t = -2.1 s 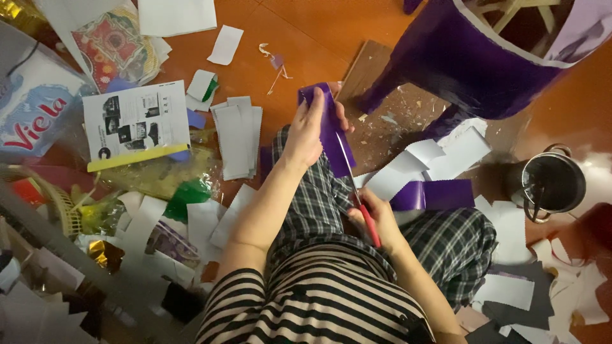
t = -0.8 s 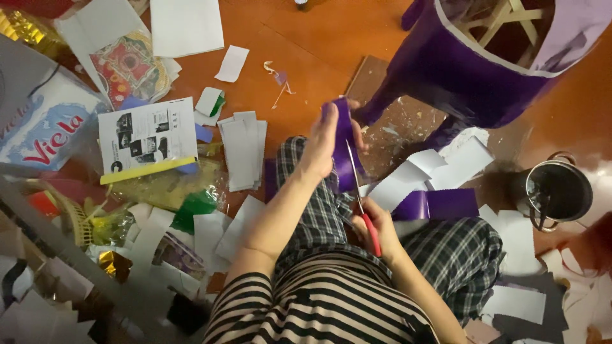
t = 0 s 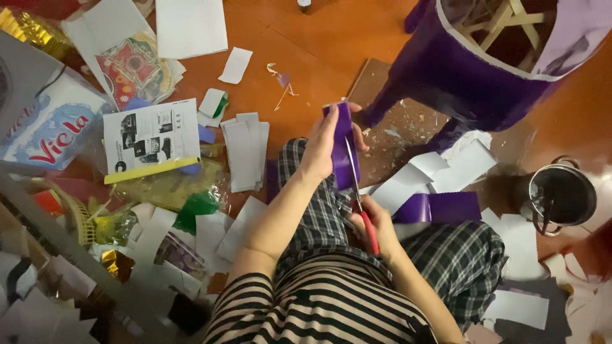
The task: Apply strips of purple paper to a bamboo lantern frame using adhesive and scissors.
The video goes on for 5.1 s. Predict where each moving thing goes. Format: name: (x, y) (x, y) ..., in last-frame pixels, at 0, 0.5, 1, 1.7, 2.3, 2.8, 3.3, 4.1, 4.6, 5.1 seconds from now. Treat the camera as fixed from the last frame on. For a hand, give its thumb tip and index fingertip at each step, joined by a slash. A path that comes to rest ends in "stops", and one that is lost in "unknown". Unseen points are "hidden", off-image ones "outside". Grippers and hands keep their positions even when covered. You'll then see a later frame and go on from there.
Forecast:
red-handled scissors: (361, 205) (359, 199) (367, 192) (378, 168) (373, 208) (366, 206) (366, 207) (368, 211) (372, 207) (378, 209)
fringed purple paper piece: (342, 145) (351, 162) (360, 151) (351, 142) (347, 130) (347, 134) (350, 134) (354, 133) (363, 135) (375, 146)
left hand: (334, 107)/(359, 111) (344, 119)/(369, 122) (365, 150)/(361, 139) (338, 166)/(347, 164) (339, 99)/(350, 97) (339, 100)/(352, 99) (343, 102)/(358, 104) (344, 103)/(361, 105) (357, 109)/(372, 113) (370, 128)/(370, 124)
right hand: (349, 215)/(352, 210) (347, 204)/(348, 199) (356, 194)/(357, 196) (379, 166)/(363, 175) (360, 222)/(361, 200) (349, 209)/(356, 201) (350, 210)/(355, 204) (355, 213)/(358, 206) (357, 211)/(363, 204) (361, 211)/(368, 205)

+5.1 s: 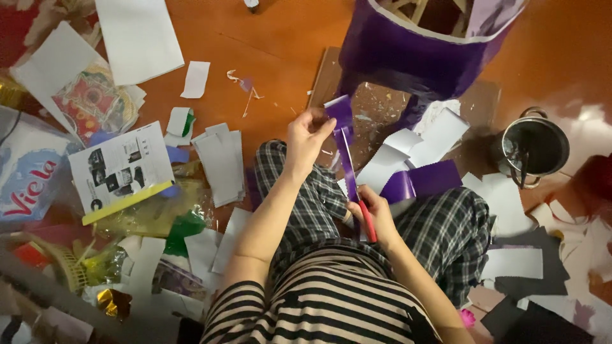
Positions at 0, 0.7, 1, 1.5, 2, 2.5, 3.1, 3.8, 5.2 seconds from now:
red-handled scissors: (360, 199) (375, 198) (415, 234) (484, 316) (518, 325) stops
fringed purple paper piece: (343, 139) (357, 156) (365, 147) (368, 162) (361, 171) (344, 169) (377, 159) (374, 166) (394, 177)
wooden glue brush: (524, 167) (524, 167) (524, 167) (524, 167) (524, 167) (504, 170) (527, 134) (438, 189) (485, 112)
left hand: (334, 122)/(333, 118) (348, 138)/(349, 135) (346, 132)/(343, 126) (355, 137)/(356, 129) (343, 146)/(343, 138) (331, 150)/(329, 138) (368, 155)/(362, 145) (368, 166)/(359, 161) (394, 165)/(397, 150)
right hand: (346, 204)/(352, 197) (349, 204)/(358, 198) (386, 244)/(392, 228) (487, 313)/(500, 328) (499, 172)/(503, 163) (493, 183)/(498, 177) (498, 176)/(489, 173) (485, 221)/(485, 206) (409, 165)/(415, 162)

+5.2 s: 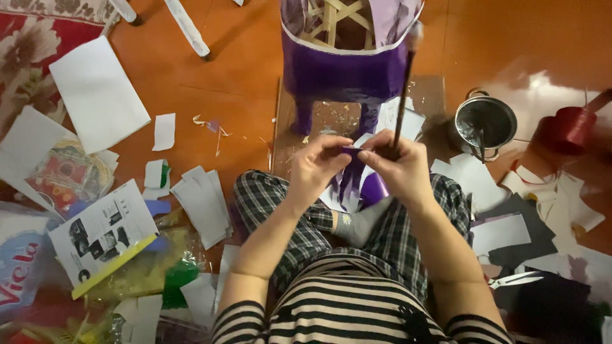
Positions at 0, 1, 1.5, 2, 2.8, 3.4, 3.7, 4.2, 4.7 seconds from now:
fringed purple paper piece: (351, 167) (329, 129) (338, 134) (325, 171) (344, 115) (351, 97) (350, 98) (343, 100) (345, 103)
wooden glue brush: (404, 91) (358, 142) (383, 131) (416, 137) (475, 146) stops
left hand: (346, 157)/(346, 142) (317, 116)/(325, 107) (327, 130)/(334, 120) (319, 166)/(320, 132) (325, 106)/(325, 75) (349, 64)/(358, 31) (352, 61)/(362, 28) stops
right hand: (362, 154)/(366, 149) (381, 172)/(377, 158) (407, 169)/(402, 162) (436, 146)/(434, 130) (363, 102)/(366, 91) (365, 64)/(371, 56) (363, 64)/(370, 54) (370, 121)/(362, 114) (367, 121)/(366, 112)

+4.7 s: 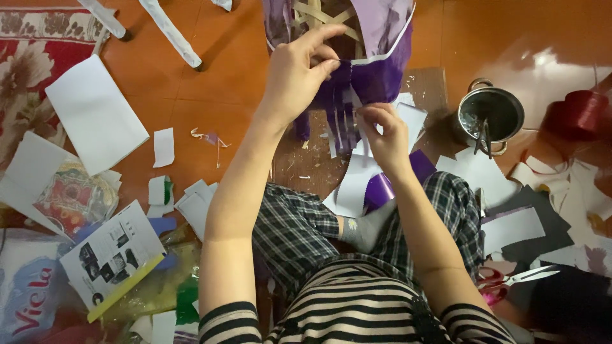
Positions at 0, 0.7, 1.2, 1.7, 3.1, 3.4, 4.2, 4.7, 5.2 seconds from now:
fringed purple paper piece: (338, 103) (336, 103) (334, 102) hidden (328, 116) stops
wooden glue brush: (480, 137) (480, 137) (480, 137) (480, 137) (480, 137) (480, 137) (480, 137) (481, 138) (474, 158)
purple paper strip with white back: (384, 187) (384, 187) (384, 187) (383, 172) (381, 175) (387, 196) (388, 193) (360, 187) (339, 186)
right hand: (361, 120)/(359, 112) (345, 135)/(341, 131) (357, 161)/(355, 156) (374, 201)/(374, 197) (382, 200)/(383, 194) (399, 201)/(396, 195) (373, 203)/(375, 199) (450, 144)/(464, 141) (475, 173)/(469, 170)

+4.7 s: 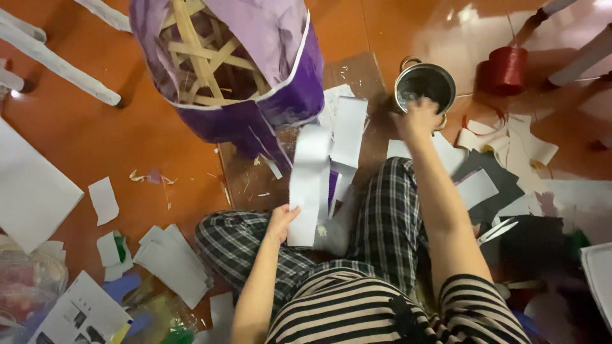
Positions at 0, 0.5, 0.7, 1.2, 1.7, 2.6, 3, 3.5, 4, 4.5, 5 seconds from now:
wooden glue brush: (418, 103) (416, 124) (413, 133) (362, 174) (276, 146) (330, 219) (385, 183) (399, 118) (406, 120) stops
purple paper strip with white back: (309, 182) (293, 185) (292, 185) (289, 176) (287, 172) (297, 176) (296, 171) (302, 193) (296, 202) (254, 172) (246, 107)
left hand: (302, 208)/(305, 207) (292, 199)/(292, 197) (289, 197)/(284, 192) (289, 190)/(291, 189) (294, 201)/(297, 197) (281, 175)/(295, 170) (277, 172)/(292, 162) (286, 195)/(301, 191) (294, 222)/(273, 195) (142, 219)/(141, 217) (56, 165)/(97, 173)
right hand: (393, 113)/(405, 107) (421, 137)/(415, 135) (417, 141)/(409, 139) (363, 189)/(355, 176) (295, 163)/(286, 147) (343, 243)/(336, 222) (386, 208)/(382, 188) (380, 140)/(374, 121) (299, 208)/(290, 199) (322, 173)/(318, 164) (366, 67)/(348, 82)

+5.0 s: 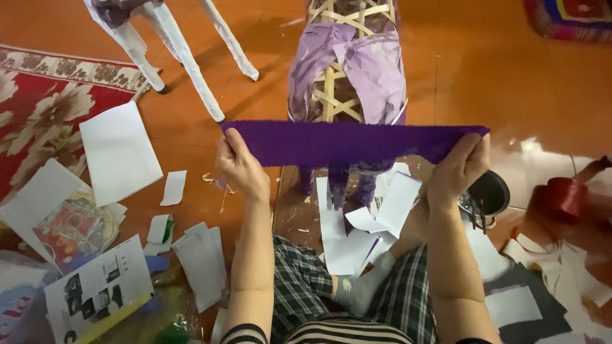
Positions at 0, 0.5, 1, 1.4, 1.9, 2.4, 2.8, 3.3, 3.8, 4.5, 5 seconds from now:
wooden glue brush: (472, 212) (472, 212) (472, 212) (472, 212) (472, 212) (472, 212) (472, 212) (464, 188) (459, 192) (457, 190) (331, 211)
purple paper strip with white back: (354, 143) (348, 127) (344, 129) (340, 127) (336, 113) (340, 109) (342, 106) (346, 113) stops
purple paper strip with white back: (333, 229) (333, 229) (333, 229) (333, 229) (333, 229) (333, 229) (333, 229) (335, 203) (346, 201) (339, 216) (323, 219)
left hand: (232, 132)/(246, 148) (244, 111)/(252, 126) (276, 100)/(286, 107) (281, 103)/(289, 103) (267, 107)/(267, 91) (265, 92)/(268, 80) (254, 96)/(265, 90) (326, 227)/(317, 227) (338, 231)/(326, 224) (333, 236)/(335, 233) (325, 248)/(330, 244)
right hand: (470, 132)/(451, 140) (448, 111)/(434, 123) (414, 104)/(401, 113) (407, 101)/(396, 98) (407, 112)/(415, 89) (399, 112)/(400, 85) (410, 103)/(400, 89) (463, 201)/(468, 200) (452, 210)/(451, 205) (459, 221)/(451, 216) (352, 237)/(346, 218)

